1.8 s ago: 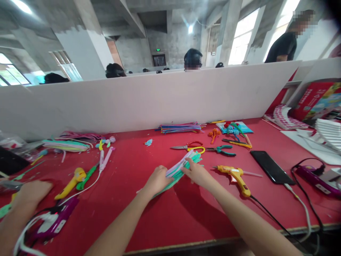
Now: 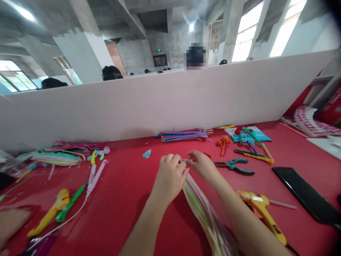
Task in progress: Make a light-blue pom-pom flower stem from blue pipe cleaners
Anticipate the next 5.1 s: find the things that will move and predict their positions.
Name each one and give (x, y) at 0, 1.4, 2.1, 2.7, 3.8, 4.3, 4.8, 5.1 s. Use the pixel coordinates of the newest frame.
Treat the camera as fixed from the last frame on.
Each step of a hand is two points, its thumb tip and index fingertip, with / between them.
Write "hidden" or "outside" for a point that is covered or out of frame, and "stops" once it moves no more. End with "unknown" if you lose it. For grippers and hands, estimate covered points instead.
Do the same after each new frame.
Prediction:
bundle of mixed pastel pipe cleaners: (200, 206) (176, 188) (182, 190) (179, 191) (183, 196) (174, 195) (165, 193) (175, 191)
bunch of lilac pipe cleaners: hidden hidden hidden (185, 184) (208, 183) (204, 177) (274, 147) (208, 177)
left hand: (187, 168)/(185, 168) (179, 159)/(185, 159) (185, 162)/(186, 152) (185, 163)/(185, 155) (184, 167)/(187, 159) (183, 164)/(183, 163) (176, 163)/(172, 162) (181, 168)/(180, 158)
right hand: (187, 161)/(186, 159) (189, 158)/(186, 157) (187, 157)/(188, 158) (192, 154)/(187, 154) (182, 161)/(188, 163) (190, 151)/(193, 154) (285, 132)/(290, 133) (194, 151)/(196, 151)

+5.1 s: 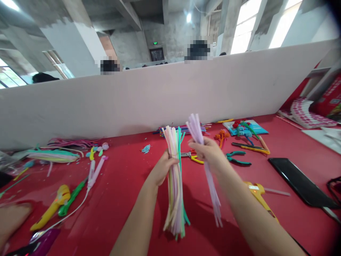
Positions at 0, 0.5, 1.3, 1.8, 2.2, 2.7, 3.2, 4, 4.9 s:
bundle of mixed pastel pipe cleaners: (175, 183) (186, 183) (183, 185) (183, 188) (185, 186) (183, 187) (183, 188) (171, 186) (172, 176)
bunch of lilac pipe cleaners: (207, 168) (203, 171) (204, 167) (204, 177) (200, 164) (200, 164) (204, 166) (229, 145) (198, 166)
left hand: (180, 161)/(179, 152) (184, 157)/(184, 144) (178, 155)/(183, 151) (179, 158)/(187, 157) (182, 158)/(185, 150) (184, 158)/(186, 153) (185, 159)/(189, 157) (182, 158)/(181, 161) (178, 154)/(172, 140)
right hand: (193, 143)/(194, 143) (187, 146)/(192, 147) (186, 149)/(185, 148) (187, 150)/(190, 152) (188, 149)/(189, 146) (183, 151)/(188, 151) (185, 149)/(191, 152) (233, 124)/(235, 129) (182, 150)/(182, 150)

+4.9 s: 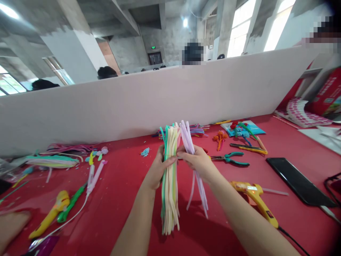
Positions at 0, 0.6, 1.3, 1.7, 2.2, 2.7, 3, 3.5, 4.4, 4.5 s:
bundle of mixed pastel pipe cleaners: (170, 179) (173, 176) (171, 169) (171, 195) (182, 180) (189, 186) (187, 193) (182, 191) (183, 182) (183, 181)
bunch of lilac pipe cleaners: (196, 168) (195, 168) (199, 164) (207, 168) (203, 162) (196, 163) (189, 173) (188, 171) stops
left hand: (176, 157)/(170, 143) (176, 159)/(172, 144) (176, 163)/(170, 145) (176, 156)/(184, 163) (186, 159)/(186, 154) (190, 156)/(187, 154) (186, 165)/(182, 160) (180, 165)/(179, 163) (180, 158)/(177, 155) (180, 158)/(177, 154)
right hand: (179, 153)/(179, 153) (183, 154)/(185, 154) (183, 153)/(185, 152) (195, 145)/(191, 146) (194, 141)/(186, 148) (189, 142)/(187, 146) (184, 147)/(179, 152) (179, 158)/(179, 158) (180, 156)/(181, 157) (181, 156)/(182, 157)

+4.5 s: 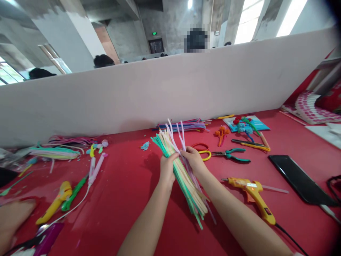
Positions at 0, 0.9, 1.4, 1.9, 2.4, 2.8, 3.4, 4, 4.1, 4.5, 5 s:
bundle of mixed pastel pipe cleaners: (182, 176) (176, 175) (175, 183) (177, 187) (160, 185) (172, 186) (181, 185) (151, 178) (150, 178) (149, 175) (168, 176)
bunch of lilac pipe cleaners: (188, 165) (187, 159) (200, 162) (195, 157) (199, 153) (191, 154) (193, 157) (195, 149) (195, 148) (201, 142) (198, 134)
left hand: (179, 153)/(177, 150) (178, 154)/(177, 150) (174, 152)/(175, 151) (182, 159)/(183, 157) (165, 152)/(167, 152) (175, 155)/(176, 155) (180, 152)/(183, 154) (150, 150)/(150, 150) (148, 150)/(148, 150) (146, 153)/(147, 149) (171, 150)/(171, 147)
right hand: (180, 151)/(181, 152) (177, 151)/(180, 153) (191, 140)/(190, 143) (181, 152)/(184, 156) (187, 150)/(191, 152) (183, 155)/(184, 158) (180, 157)/(183, 159) (186, 149)/(184, 149) (186, 148)/(185, 149) (190, 145)/(189, 141) (196, 140)/(196, 144)

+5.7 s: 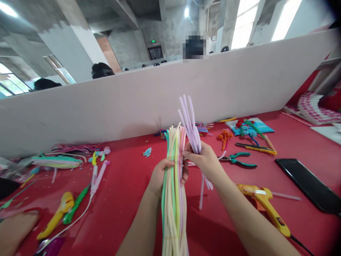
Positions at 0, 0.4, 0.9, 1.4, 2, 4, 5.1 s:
bundle of mixed pastel pipe cleaners: (174, 191) (176, 194) (174, 192) (154, 184) (155, 186) (181, 164) (165, 163)
bunch of lilac pipe cleaners: (197, 148) (194, 150) (200, 149) (238, 123) (205, 148) (229, 145) (216, 147)
left hand: (175, 163)/(185, 166) (186, 166)/(189, 168) (180, 162)/(182, 165) (154, 154)/(157, 153) (156, 155)/(160, 152) (174, 176)/(178, 165) (165, 165)/(175, 151)
right hand: (183, 154)/(186, 153) (185, 158)/(184, 159) (193, 146)/(195, 149) (228, 135)/(224, 133) (196, 141)/(190, 148) (206, 151)/(209, 144) (205, 156)/(200, 155)

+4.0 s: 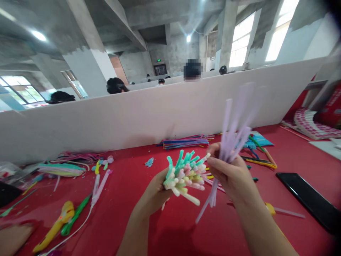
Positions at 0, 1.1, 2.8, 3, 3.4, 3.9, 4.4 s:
bundle of mixed pastel pipe cleaners: (184, 174) (168, 173) hidden hidden (167, 161) (187, 150) (187, 150)
bunch of lilac pipe cleaners: (226, 156) (216, 158) (212, 160) (229, 151) (262, 146) (233, 151) (186, 195)
left hand: (177, 185)/(181, 175) (169, 175)/(179, 161) unknown
right hand: (206, 161)/(208, 155) (206, 166)/(201, 165) (193, 169)/(190, 162) (209, 155)/(206, 154) (240, 142)/(236, 142) (225, 138)/(211, 144) (191, 162)/(185, 166)

